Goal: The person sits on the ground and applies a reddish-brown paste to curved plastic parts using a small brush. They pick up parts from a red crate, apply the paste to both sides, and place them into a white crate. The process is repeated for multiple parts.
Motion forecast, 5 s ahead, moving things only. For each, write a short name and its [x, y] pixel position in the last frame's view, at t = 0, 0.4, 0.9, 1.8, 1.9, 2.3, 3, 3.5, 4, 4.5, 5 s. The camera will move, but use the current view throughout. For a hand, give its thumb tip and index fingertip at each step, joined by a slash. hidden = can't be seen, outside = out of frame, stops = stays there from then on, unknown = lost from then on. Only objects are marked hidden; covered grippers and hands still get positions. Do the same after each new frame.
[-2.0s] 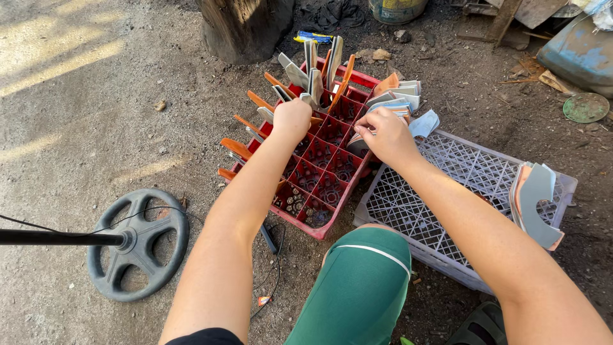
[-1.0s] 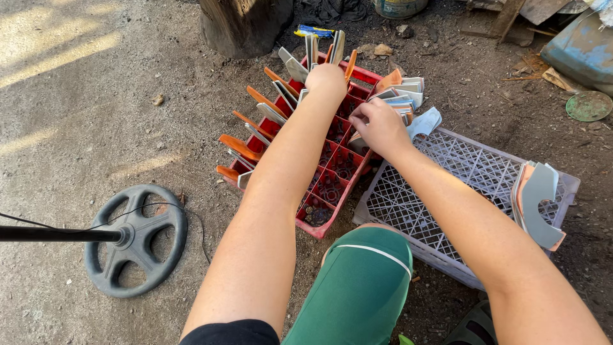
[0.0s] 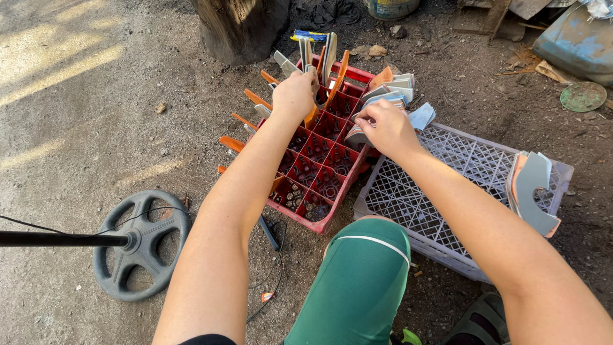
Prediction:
pale grey curved part with brown stains: [527, 192] [527, 192] [537, 198] [532, 199] [494, 200] [420, 221] [410, 221] [405, 211] [384, 216] [397, 217] [433, 237]
curved part with peach-orange face: hidden hidden hidden hidden hidden [433, 250] [422, 249] [421, 241] [430, 228] [423, 236] [483, 318]
left hand: [308, 94]/[309, 84] [326, 92]/[326, 78] [510, 193]/[507, 173] [473, 198]/[465, 181] [439, 195]/[431, 183] [407, 208]/[418, 218] [397, 206]/[397, 200] [403, 206]/[396, 196] [372, 198]/[375, 193] [390, 200]/[391, 195] [419, 213]/[411, 191]
right hand: [356, 122]/[359, 120] [447, 125]/[451, 113] [516, 205]/[539, 197] [531, 193]/[516, 188] [497, 195]/[477, 192] [420, 215]/[415, 214] [409, 227]/[408, 221] [407, 221]/[404, 215] [409, 216]/[414, 207] [415, 229]/[422, 208] [473, 228]/[475, 202]

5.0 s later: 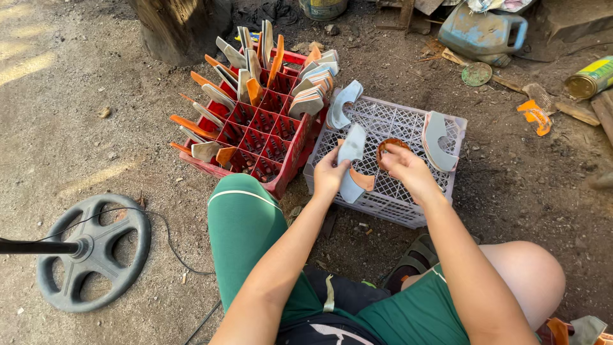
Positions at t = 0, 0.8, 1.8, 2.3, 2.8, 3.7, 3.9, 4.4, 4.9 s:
pale grey curved part with brown stains: [351, 161] [414, 179] [377, 150] [378, 148] [379, 137] [376, 135] [377, 137] [389, 138] [388, 142]
blue and white toothbrush: hidden hidden [405, 168] [421, 160] [438, 146] [435, 156] [428, 156] [405, 158] [411, 151]
left hand: [349, 161]/[341, 146] [383, 218]/[384, 192] [368, 183]/[365, 157] [361, 179]/[366, 155] [352, 169]/[363, 144] [352, 169]/[363, 143] [352, 168]/[363, 143] [357, 165]/[369, 144] [357, 166]/[368, 148]
right hand: [385, 160]/[387, 145] [435, 145]/[417, 157] [409, 170]/[411, 170] [424, 167]/[428, 160] [445, 161]/[450, 153] [445, 171]/[450, 164] [435, 168]/[439, 160] [415, 167]/[418, 160] [420, 160]/[424, 157]

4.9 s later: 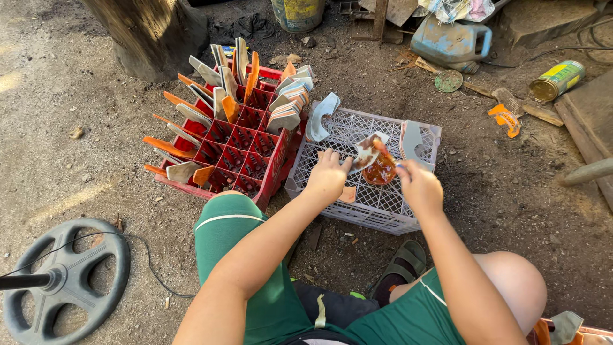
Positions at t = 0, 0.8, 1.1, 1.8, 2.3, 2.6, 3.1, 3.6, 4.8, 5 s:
pale grey curved part with brown stains: [368, 151] [370, 155] [370, 154] [366, 149] [360, 146] [366, 148] [361, 143] [351, 141] [353, 160] [352, 157]
blue and white toothbrush: [391, 159] [393, 154] [392, 154] [407, 149] [414, 145] [413, 150] [384, 157] [383, 163] [390, 151] [380, 154]
left hand: [338, 176]/[348, 157] [338, 179]/[349, 161] [336, 177]/[349, 159] [332, 177]/[346, 156] [332, 177]/[344, 153] [333, 177]/[347, 155] [331, 175]/[339, 154] [330, 174]/[335, 152] [339, 167]/[357, 167] [337, 168]/[358, 162]
right hand: [399, 168]/[404, 165] [395, 166]/[398, 161] [399, 167]/[400, 164] [411, 159]/[415, 157] [417, 161]/[417, 158] [416, 158]/[421, 154] [389, 168]/[389, 166] [396, 173]/[391, 174] [387, 164]/[389, 159] [389, 164]/[391, 160]

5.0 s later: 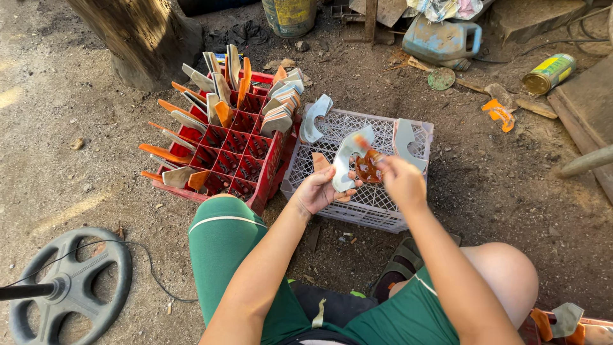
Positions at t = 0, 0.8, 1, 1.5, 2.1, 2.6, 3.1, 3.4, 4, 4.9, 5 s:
pale grey curved part with brown stains: [346, 158] [336, 152] [342, 155] [342, 155] [348, 161] [344, 154] [348, 159] [351, 155] [352, 160] [340, 148] [342, 146]
blue and white toothbrush: [374, 154] [385, 171] [384, 174] [394, 151] [387, 156] [379, 157] [383, 153] [397, 156] [367, 166] [400, 147] [397, 148]
left hand: [332, 169]/[352, 163] [325, 160]/[341, 154] [331, 164]/[346, 158] [331, 162]/[346, 158] [334, 166]/[351, 163] [329, 163]/[349, 158] [334, 165]/[351, 165] [332, 164]/[350, 163] [336, 166]/[355, 167] [324, 163]/[345, 155] [331, 168]/[348, 155]
right hand: [383, 164]/[385, 160] [395, 177]/[398, 174] [392, 179]/[397, 181] [401, 163]/[403, 159] [387, 165]/[389, 161] [386, 166]/[389, 160] [389, 163]/[391, 158] [401, 165]/[404, 162] [387, 169]/[386, 160] [403, 160]/[404, 157] [400, 161]/[396, 163]

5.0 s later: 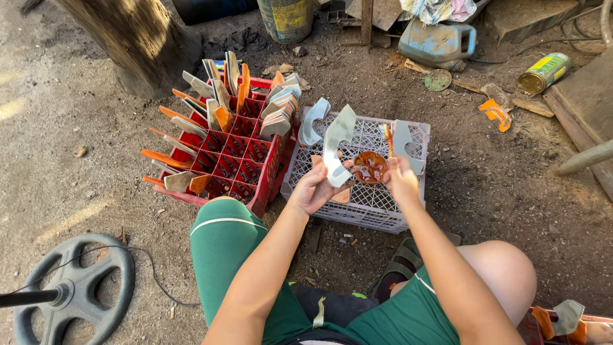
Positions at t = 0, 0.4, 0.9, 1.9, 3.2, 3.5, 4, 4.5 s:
pale grey curved part with brown stains: [334, 145] [339, 150] [353, 143] [345, 164] [345, 156] [347, 156] [357, 154] [358, 154]
blue and white toothbrush: [390, 146] [379, 173] [400, 146] [383, 168] [377, 160] [376, 173] [371, 166] [383, 157]
left hand: [324, 167]/[340, 154] [339, 177]/[352, 158] [349, 183]/[339, 184] [325, 192]/[327, 172] [324, 173]/[327, 164] [322, 175]/[328, 164] [332, 177]/[339, 159] [333, 177]/[339, 159]
right hand: [393, 158]/[390, 160] [363, 176]/[361, 183] [378, 158]/[380, 162] [390, 176]/[393, 171] [385, 169]/[385, 167] [383, 177]/[388, 178] [386, 169]/[383, 162] [388, 171]/[385, 165]

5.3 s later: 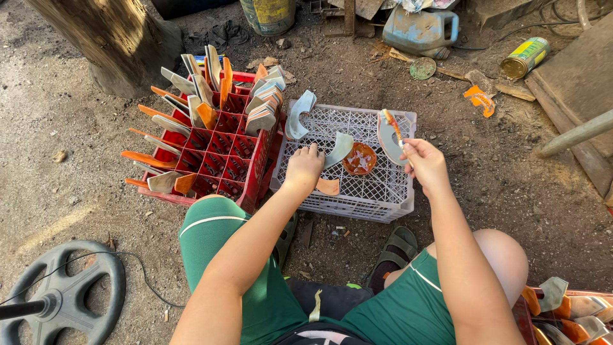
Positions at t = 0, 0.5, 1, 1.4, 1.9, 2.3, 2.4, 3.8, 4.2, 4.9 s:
pale grey curved part with brown stains: [338, 150] [339, 148] [337, 156] [343, 155] [346, 159] [347, 162] [341, 156] [328, 164] stops
blue and white toothbrush: [397, 133] [369, 171] [411, 133] [362, 161] [375, 147] [380, 147] [362, 166] [353, 157] [367, 150] [380, 142]
left hand: [314, 166]/[317, 154] [314, 164]/[317, 152] [315, 168]/[317, 156] [317, 169]/[323, 159] [318, 168]/[324, 160] [317, 168]/[327, 160] [313, 173]/[323, 159] [315, 164]/[338, 163] stops
right hand: [406, 147]/[401, 143] [376, 174]/[375, 168] [419, 141]/[421, 135] [375, 163]/[374, 156] [384, 156]/[384, 149] [385, 160]/[383, 153] [380, 165]/[377, 157] [367, 161]/[364, 152] [372, 161]/[370, 156] [394, 155]/[391, 149]

